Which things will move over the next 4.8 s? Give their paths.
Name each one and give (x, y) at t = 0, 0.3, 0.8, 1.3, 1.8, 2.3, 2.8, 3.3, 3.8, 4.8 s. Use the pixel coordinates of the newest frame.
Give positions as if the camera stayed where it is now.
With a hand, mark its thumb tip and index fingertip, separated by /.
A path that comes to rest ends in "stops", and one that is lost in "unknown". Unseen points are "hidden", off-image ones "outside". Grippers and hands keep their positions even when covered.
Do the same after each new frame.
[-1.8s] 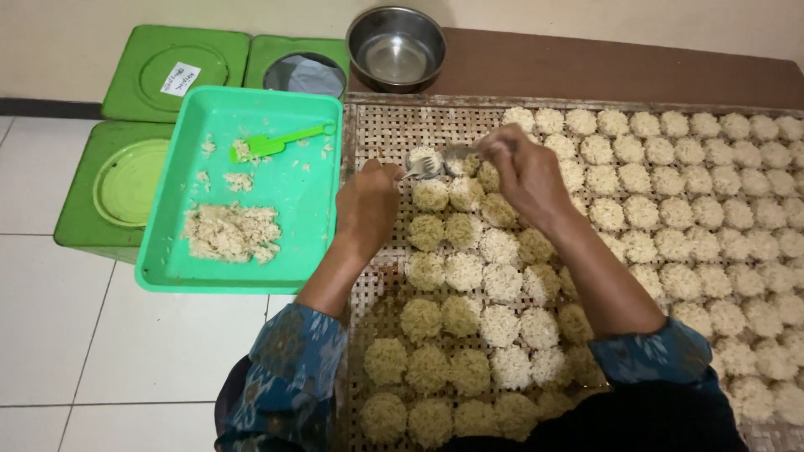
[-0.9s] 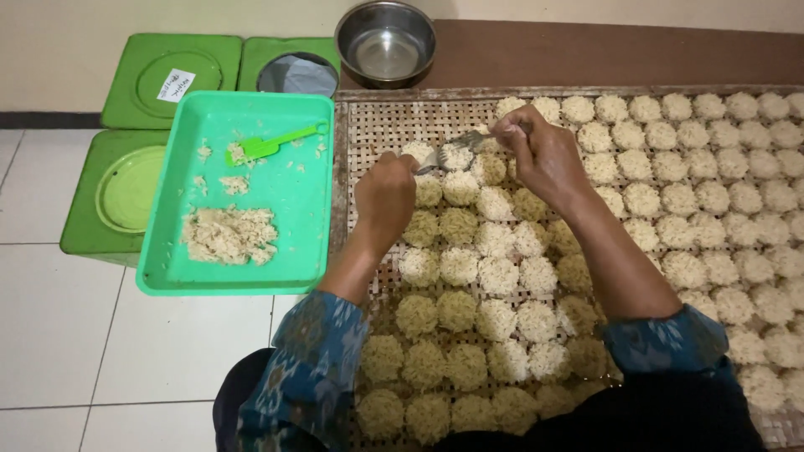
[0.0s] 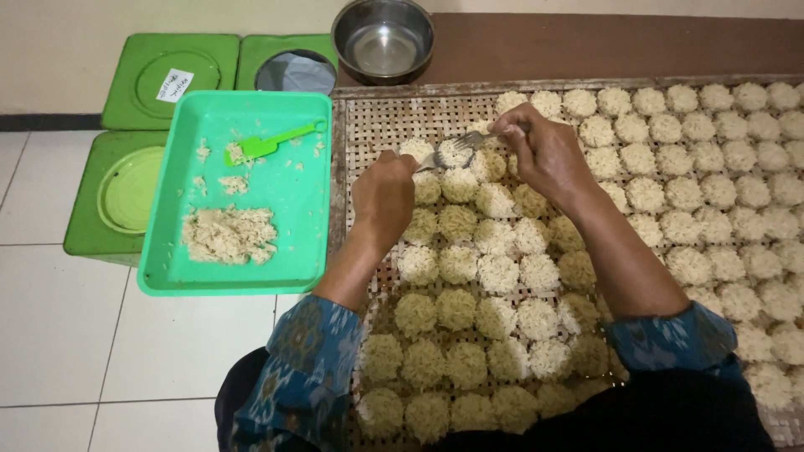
metal fork: (423, 166) (426, 163) (406, 159) (200, 183) (192, 193) (185, 175) (392, 139) (430, 158) (408, 157) (178, 180)
metal fork: (486, 136) (489, 145) (479, 143) (342, 145) (257, 152) (248, 148) (488, 104) (494, 137) (497, 124) (233, 107)
left hand: (406, 172)/(412, 174) (406, 165)/(410, 170) (382, 172)/(393, 169) (184, 213)/(195, 202) (175, 211)/(186, 203) (173, 199)/(182, 191) (380, 151)/(386, 138) (414, 168)/(425, 167) (392, 164)/(395, 154) (163, 195)/(174, 202)
right hand: (509, 132)/(499, 127) (508, 141)/(501, 140) (498, 139)/(492, 137) (355, 127)/(349, 124) (272, 134)/(270, 134) (275, 128)/(271, 126) (506, 86)/(504, 91) (504, 130)/(497, 125) (525, 109)/(519, 108) (254, 99)/(248, 96)

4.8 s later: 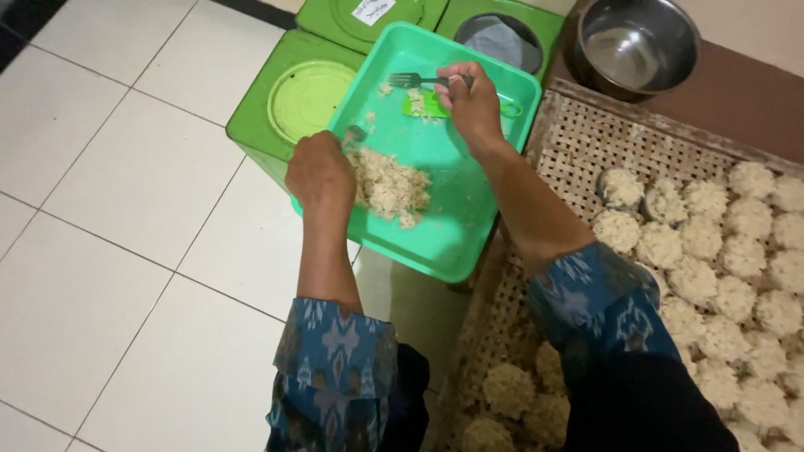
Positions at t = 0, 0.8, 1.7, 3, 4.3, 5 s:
metal fork: (350, 138) (350, 145) (333, 140) (591, 205) (620, 214) (618, 198)
metal fork: (427, 80) (433, 108) (410, 111) (712, 197) (740, 236) (753, 214)
left hand: (333, 149)/(336, 157) (336, 154)/(342, 157) (315, 153)/(328, 160) (552, 226)/(571, 214) (587, 236)/(593, 230) (589, 215)/(595, 211)
right hand: (453, 80)/(447, 74) (469, 88)/(463, 90) (447, 97)/(442, 97) (785, 204)/(775, 196) (770, 243)/(756, 232) (781, 221)/(763, 211)

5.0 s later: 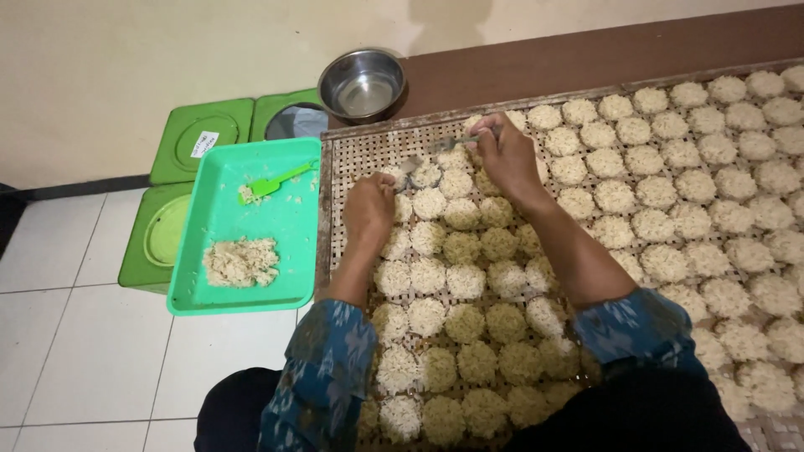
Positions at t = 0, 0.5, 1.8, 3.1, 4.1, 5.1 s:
metal fork: (403, 172) (406, 181) (414, 181) (396, 185) (407, 186) (400, 188)
metal fork: (464, 139) (469, 146) (465, 160) (456, 158) (456, 164) (454, 169)
right hand: (479, 135)/(471, 134) (490, 137)/(477, 136) (478, 157)/(472, 155) (482, 150)/(472, 151) (473, 155)/(468, 156) (470, 164)/(467, 163)

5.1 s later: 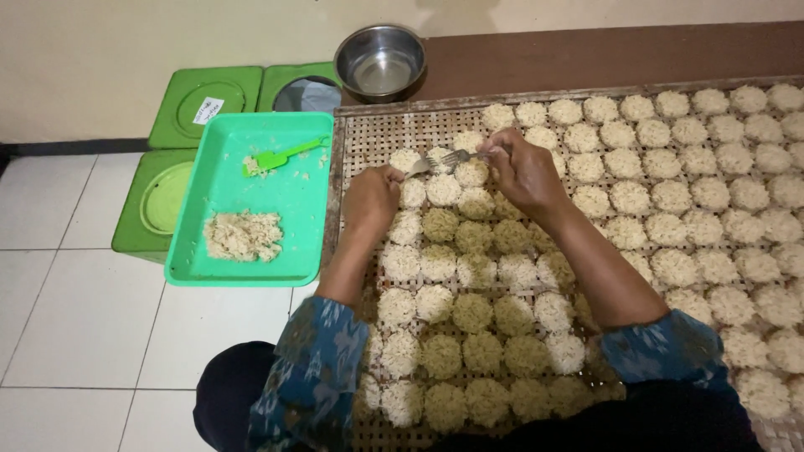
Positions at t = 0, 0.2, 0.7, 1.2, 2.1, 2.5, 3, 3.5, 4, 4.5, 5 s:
metal fork: (413, 171) (416, 174) (413, 170) (410, 170) (411, 173) (405, 170) (410, 170) (421, 170) (431, 168) (413, 163) (421, 167)
metal fork: (474, 154) (476, 148) (466, 140) (463, 140) (449, 158) (452, 149) (479, 149) (476, 151) (479, 154) (477, 139) (476, 139)
left hand: (393, 189)/(403, 186) (398, 193)/(406, 191) (397, 188)/(406, 185) (393, 183)/(403, 181) (394, 190)/(401, 189) (386, 186)/(395, 183) (392, 184)/(401, 181) (403, 189)/(413, 186) (416, 185)/(423, 183) (395, 177)/(403, 175) (404, 182)/(414, 180)
right hand: (491, 151)/(488, 150) (495, 146)/(484, 144) (481, 139)/(470, 139) (477, 134)/(471, 136) (456, 158)/(454, 160) (454, 152)/(449, 153) (496, 143)/(487, 142) (488, 145)/(484, 144) (491, 146)/(484, 147) (495, 137)/(490, 136) (495, 133)/(487, 134)

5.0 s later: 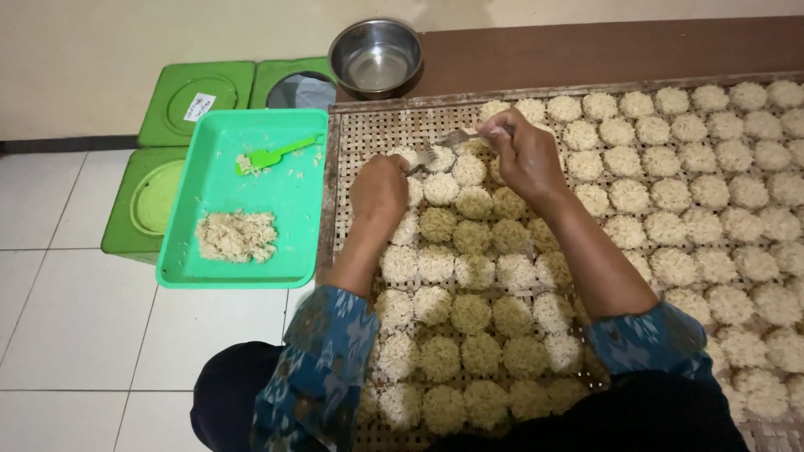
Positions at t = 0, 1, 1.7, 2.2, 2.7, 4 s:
metal fork: (417, 163) (395, 157) (389, 157) (391, 154) (404, 168) (368, 160)
metal fork: (474, 136) (451, 134) (443, 136) (440, 143) (467, 147) (444, 132)
left hand: (401, 179)/(410, 176) (377, 173)/(384, 169) (372, 173)/(380, 170) (375, 174)/(380, 171) (384, 178)/(392, 177) (351, 179)/(363, 173)
right hand: (493, 130)/(484, 130) (465, 128)/(456, 131) (448, 131)/(445, 133) (448, 137)/(445, 139) (480, 134)/(475, 133) (456, 119)/(454, 118)

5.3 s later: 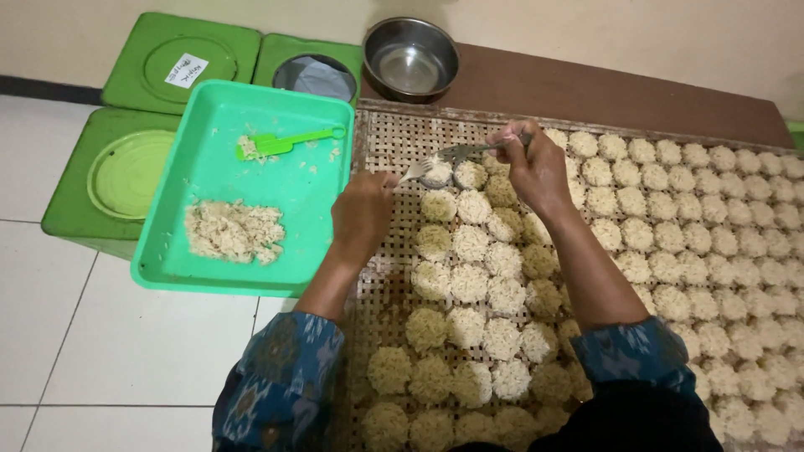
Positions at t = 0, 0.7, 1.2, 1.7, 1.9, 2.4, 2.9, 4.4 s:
metal fork: (407, 176) (410, 173) (408, 174) (395, 165) (388, 172) (396, 182) (388, 180) (413, 186)
metal fork: (484, 147) (481, 156) (478, 156) (469, 159) (462, 153) (458, 156) (460, 162) (478, 160)
left hand: (385, 191)/(394, 185) (389, 186)/(394, 184) (388, 190)/(396, 183) (374, 179)/(384, 171) (365, 188)/(380, 185) (372, 191)/(386, 186) (364, 194)/(380, 189) (391, 199)/(399, 193)
right hand: (507, 133)/(498, 137) (499, 146)/(493, 146) (497, 150)/(491, 149) (487, 156)/(480, 156) (484, 147)/(474, 145) (478, 149)/(468, 147) (489, 155)/(478, 152) (505, 158)/(492, 155)

